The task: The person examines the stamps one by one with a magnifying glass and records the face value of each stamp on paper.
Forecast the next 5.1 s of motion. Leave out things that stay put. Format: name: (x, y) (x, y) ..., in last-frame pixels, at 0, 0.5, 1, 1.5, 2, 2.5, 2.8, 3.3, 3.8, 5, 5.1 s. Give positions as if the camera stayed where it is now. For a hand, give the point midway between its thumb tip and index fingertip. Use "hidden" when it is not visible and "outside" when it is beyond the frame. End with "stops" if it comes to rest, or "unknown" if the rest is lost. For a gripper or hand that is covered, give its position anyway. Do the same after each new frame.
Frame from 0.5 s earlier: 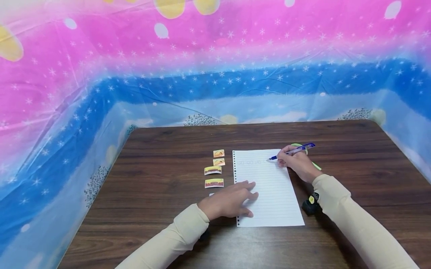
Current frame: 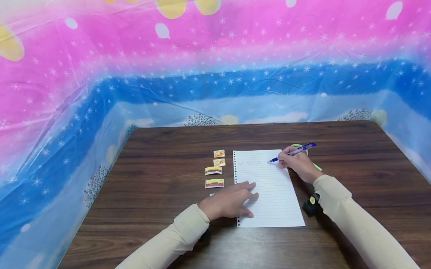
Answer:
blue ballpoint pen: (293, 152) (294, 152) (294, 152) (295, 151) (296, 150) (294, 152) (293, 151) (298, 152) (304, 155) (315, 167) (315, 168)
right hand: (272, 156) (273, 155) (274, 155) (274, 155) (275, 153) (273, 155) (272, 154) (277, 152) (286, 155) (303, 165) (304, 166)

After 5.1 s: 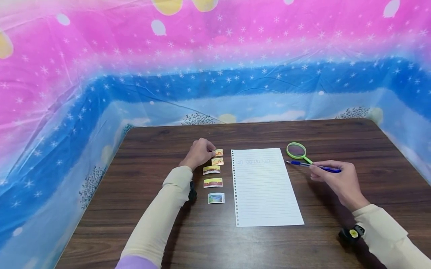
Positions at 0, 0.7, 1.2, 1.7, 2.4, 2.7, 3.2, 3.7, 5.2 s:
blue ballpoint pen: (314, 167) (312, 175) (309, 184) (307, 184) stops
green magnifying glass: (302, 155) (302, 155) (302, 155) (302, 155) (303, 155) (302, 155) (302, 154) (281, 153) (231, 155)
right hand: (303, 164) (305, 173) (299, 183) (298, 183) (306, 166) (305, 165) (304, 164) (287, 162) (238, 161)

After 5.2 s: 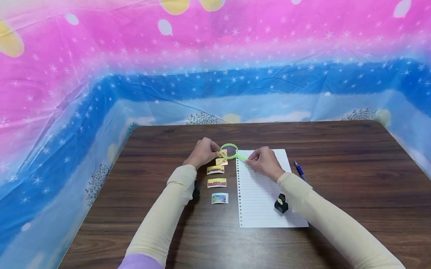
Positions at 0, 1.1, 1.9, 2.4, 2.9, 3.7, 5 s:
blue ballpoint pen: (304, 178) (304, 178) (304, 178) (304, 178) (304, 178) (304, 178) (309, 186)
green magnifying glass: (236, 155) (254, 155) (295, 159) (311, 160) (314, 160) stops
right hand: (242, 161) (261, 162) (301, 167) (315, 169) (318, 170) (318, 171) (298, 181)

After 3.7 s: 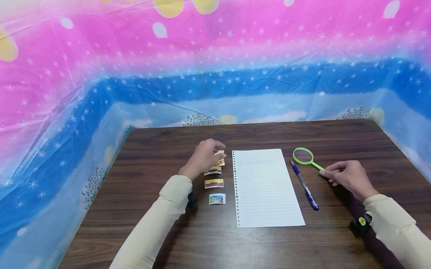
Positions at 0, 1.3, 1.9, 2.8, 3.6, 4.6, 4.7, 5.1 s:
blue ballpoint pen: (304, 185) (303, 185) (303, 184) (308, 169) (310, 157) (312, 147) (311, 148) (306, 147)
left hand: (221, 151) (250, 190) (251, 197) unknown
right hand: (313, 170) (294, 180) (294, 182) (299, 166) (303, 156) (294, 147) (291, 147) (284, 149)

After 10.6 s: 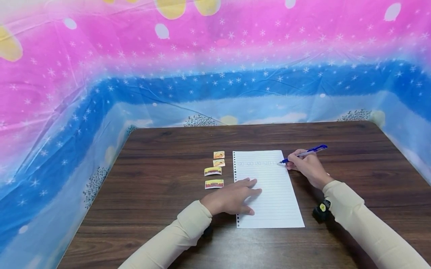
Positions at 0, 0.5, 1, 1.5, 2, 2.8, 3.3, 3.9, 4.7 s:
blue ballpoint pen: (304, 154) (304, 154) (305, 154) (306, 153) (307, 152) (315, 155) (314, 162) (317, 166) hidden
right hand: (281, 157) (281, 157) (283, 157) (282, 156) (284, 154) (293, 155) (296, 160) (303, 163) unknown

